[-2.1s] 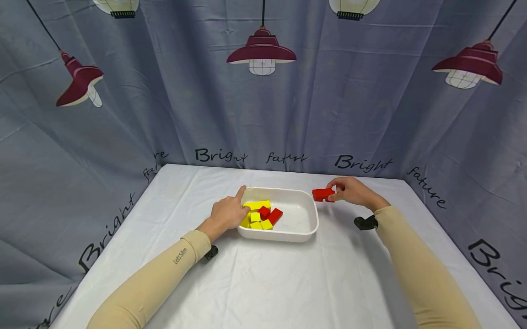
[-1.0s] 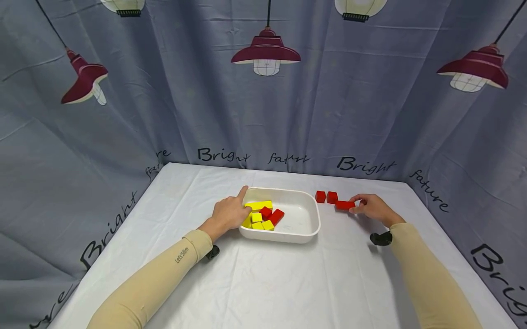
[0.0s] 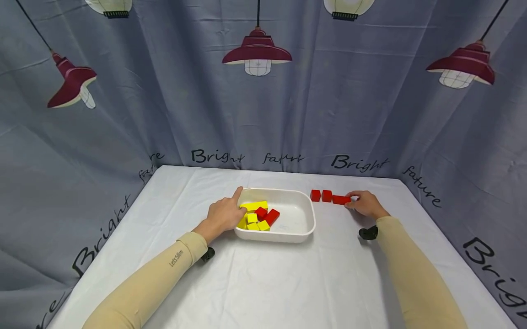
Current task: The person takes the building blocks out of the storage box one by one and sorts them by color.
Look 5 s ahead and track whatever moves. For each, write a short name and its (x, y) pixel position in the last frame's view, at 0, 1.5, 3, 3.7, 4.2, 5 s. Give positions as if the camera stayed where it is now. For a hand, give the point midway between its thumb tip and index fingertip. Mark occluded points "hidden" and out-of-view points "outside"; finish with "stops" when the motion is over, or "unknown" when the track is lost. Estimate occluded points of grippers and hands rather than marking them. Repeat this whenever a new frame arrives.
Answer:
right hand: (354, 201) (338, 194) (308, 205) (293, 209) (285, 209) (280, 211)

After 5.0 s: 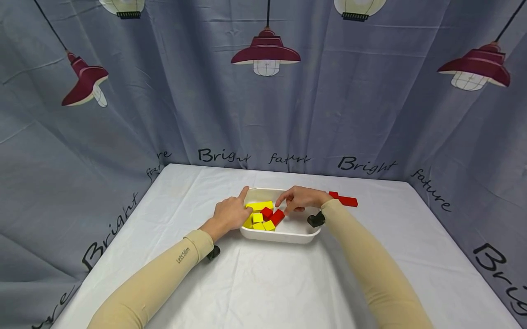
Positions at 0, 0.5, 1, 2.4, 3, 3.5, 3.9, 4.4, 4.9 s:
red rectangular block: (278, 218) (278, 218) (277, 218) (280, 210) (289, 209) (302, 204) (314, 200) (328, 199) (332, 206)
right hand: (286, 211) (285, 214) (285, 217) (291, 210) (301, 210) (313, 206) (325, 203) (337, 202) (342, 207)

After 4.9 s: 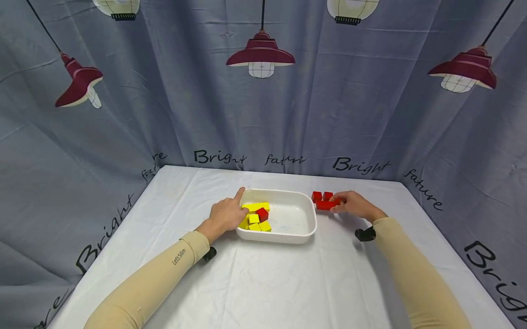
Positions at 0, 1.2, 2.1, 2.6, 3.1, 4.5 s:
right hand: (336, 207) (333, 209) (334, 207) (331, 204) (323, 198) (294, 204)

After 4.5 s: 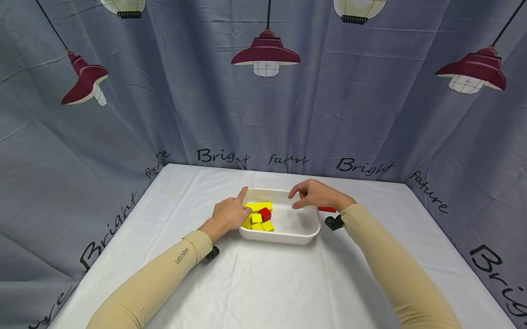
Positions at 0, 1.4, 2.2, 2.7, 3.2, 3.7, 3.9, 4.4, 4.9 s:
red cube: (265, 214) (265, 214) (265, 214) (266, 215) (271, 212) (279, 207) (284, 205) (299, 201) (316, 199)
right hand: (297, 204) (275, 210) (274, 213) (275, 214) (279, 211) (289, 206) (294, 204) (309, 200) (326, 198)

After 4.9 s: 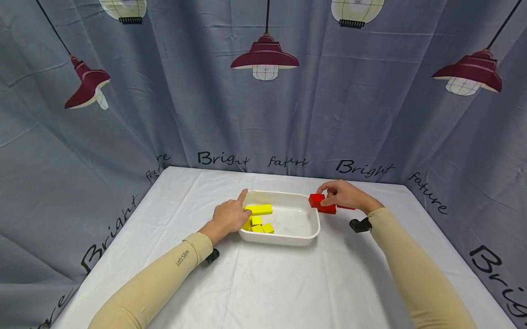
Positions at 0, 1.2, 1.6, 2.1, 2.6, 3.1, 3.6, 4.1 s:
red cube: (315, 200) (341, 204) (344, 206) (344, 209) stops
right hand: (326, 199) (350, 204) (353, 206) (353, 208) (353, 208) (353, 207) (351, 204) (345, 200)

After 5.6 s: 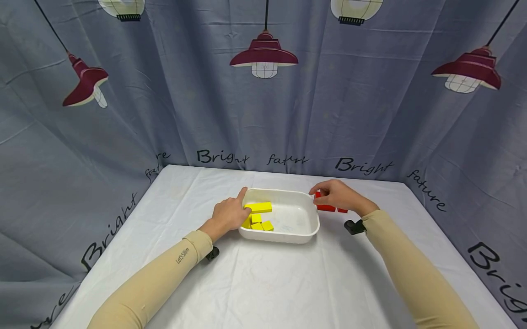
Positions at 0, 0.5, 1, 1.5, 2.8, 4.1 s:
right hand: (318, 199) (308, 201) (299, 202) (290, 201) (276, 207) (275, 212)

